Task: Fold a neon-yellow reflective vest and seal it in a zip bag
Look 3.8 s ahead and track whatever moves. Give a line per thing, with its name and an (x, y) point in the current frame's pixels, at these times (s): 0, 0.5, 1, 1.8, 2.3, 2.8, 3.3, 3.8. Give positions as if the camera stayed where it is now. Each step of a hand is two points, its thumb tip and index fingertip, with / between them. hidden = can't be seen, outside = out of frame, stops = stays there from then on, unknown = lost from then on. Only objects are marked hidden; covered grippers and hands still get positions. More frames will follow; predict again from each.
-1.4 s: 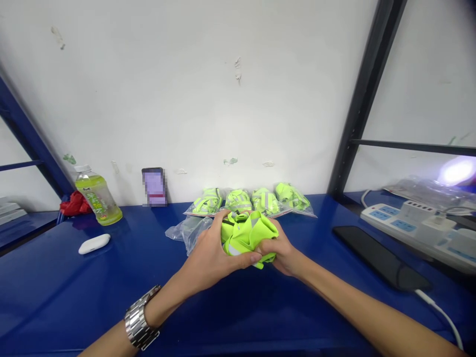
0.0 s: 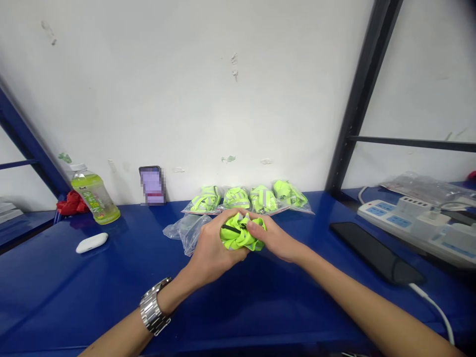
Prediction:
neon-yellow reflective vest: (242, 233) (254, 255) (247, 244) (241, 230) (244, 235) (241, 231) (247, 241) (249, 239)
left hand: (245, 246)/(242, 213) (261, 271)/(265, 237) (245, 254)/(250, 224) (229, 239)/(236, 220) (233, 244)/(243, 226) (226, 237)/(236, 222) (234, 250)/(244, 241) (235, 247)/(245, 229)
right hand: (245, 224)/(235, 206) (266, 264)/(236, 246) (240, 258)/(237, 237) (249, 236)/(242, 204) (238, 254)/(241, 215) (242, 245)/(245, 209) (241, 253)/(242, 216) (243, 235)/(249, 215)

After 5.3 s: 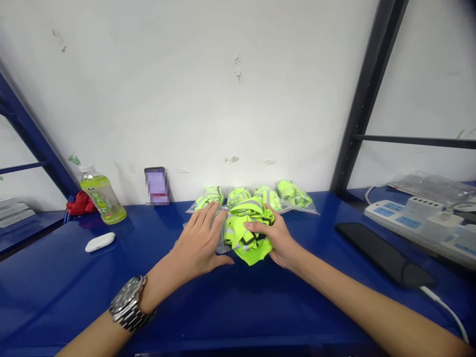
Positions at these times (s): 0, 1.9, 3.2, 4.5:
neon-yellow reflective vest: (249, 231) (256, 241) (257, 235) (254, 234)
empty clear zip bag: (220, 238) (206, 217) (219, 251) (194, 236)
left hand: (231, 255)/(229, 217) (200, 193)/(201, 199) (219, 287)/(235, 215) (232, 252)/(241, 211)
right hand: (246, 228)/(253, 211) (259, 250)/(250, 224) (252, 233)/(253, 208) (247, 234)/(254, 213)

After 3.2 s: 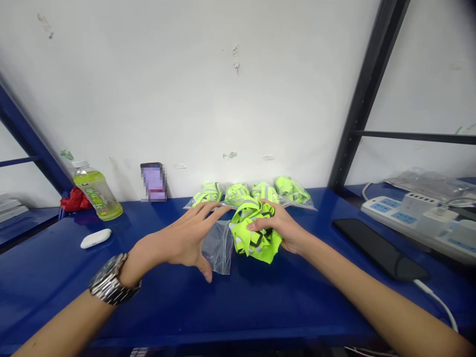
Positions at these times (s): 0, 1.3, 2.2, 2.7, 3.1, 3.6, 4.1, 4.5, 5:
neon-yellow reflective vest: (254, 230) (252, 229) (246, 232) (248, 222) (242, 219) (242, 218) (244, 210) (245, 210) (226, 224)
empty clear zip bag: (216, 246) (191, 231) (194, 239) (195, 231) (195, 226) (193, 231) (196, 235) (189, 204) (153, 230)
left hand: (216, 282)/(232, 210) (229, 248)/(239, 207) (230, 243)/(228, 253) (244, 241)/(230, 237) (233, 235)/(215, 234) (231, 236)/(218, 241) (237, 237)/(228, 242) (178, 211)/(175, 216) (206, 215)/(202, 204)
right hand: (249, 229)/(251, 204) (245, 230)/(252, 208) (237, 233)/(246, 210) (248, 216)/(258, 205) (250, 245)/(253, 207) (237, 232)/(254, 211) (243, 219)/(260, 204) (251, 217)/(259, 198) (250, 216)/(250, 203)

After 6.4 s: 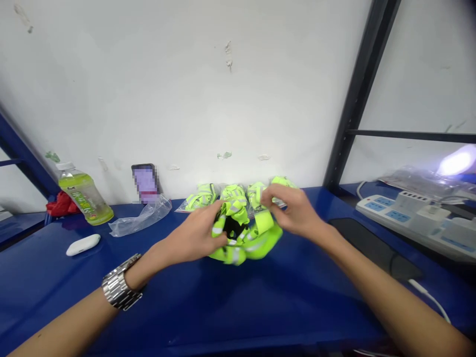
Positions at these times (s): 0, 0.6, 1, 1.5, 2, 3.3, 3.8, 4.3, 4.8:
neon-yellow reflective vest: (244, 233) (243, 221) (236, 204) (205, 216) (212, 238) (221, 220) (226, 220) (226, 217) (232, 229)
left hand: (225, 233)/(230, 214) (224, 191)/(227, 183) (207, 183)/(207, 175) (245, 237)/(226, 229) (208, 284)/(225, 268) (223, 253)/(229, 237) (223, 238)/(220, 256) (222, 230)/(224, 234) (227, 266)/(228, 257)
right hand: (272, 205)/(269, 209) (250, 185)/(249, 192) (253, 193)/(260, 200) (240, 228)/(245, 246) (238, 284)/(224, 243) (240, 253)/(238, 232) (238, 235)/(231, 219) (249, 245)/(225, 238) (246, 252)/(227, 252)

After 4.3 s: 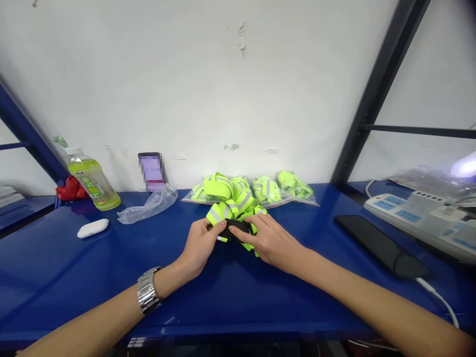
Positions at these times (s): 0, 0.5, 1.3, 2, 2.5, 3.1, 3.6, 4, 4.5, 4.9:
neon-yellow reflective vest: (234, 208) (239, 220) (248, 203) (247, 213) (246, 211) (244, 211) (244, 214) (242, 212) (243, 210) (248, 207)
left hand: (229, 221)/(231, 224) (234, 255)/(234, 247) (235, 236)/(234, 237) (222, 245)/(227, 245) (223, 242)/(247, 231) (225, 239)/(238, 238) (226, 236)/(236, 239) (230, 230)/(227, 233) (231, 229)/(231, 219) (229, 229)/(234, 230)
right hand: (255, 236)/(232, 228) (252, 243)/(233, 242) unknown

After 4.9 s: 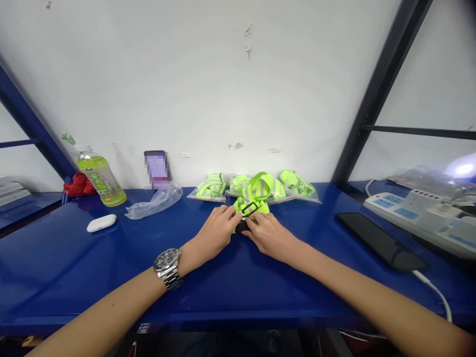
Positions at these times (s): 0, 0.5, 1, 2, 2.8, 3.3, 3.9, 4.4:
neon-yellow reflective vest: (252, 202) (252, 202) (249, 213) (247, 207) (243, 220) (241, 220) (247, 218) (249, 219)
left hand: (234, 223)/(238, 224) (228, 224)/(236, 224) (232, 219)/(239, 218) (246, 233)/(249, 215) (234, 215)/(231, 221) (234, 208)/(235, 211) (248, 238)/(241, 221) (249, 227)/(238, 222)
right hand: (244, 232)/(248, 227) (250, 225)/(251, 228) (254, 212)/(253, 221) (253, 225)/(248, 215) (250, 208)/(249, 212) (240, 231)/(243, 215) (244, 219)/(246, 216) (248, 226)/(248, 218)

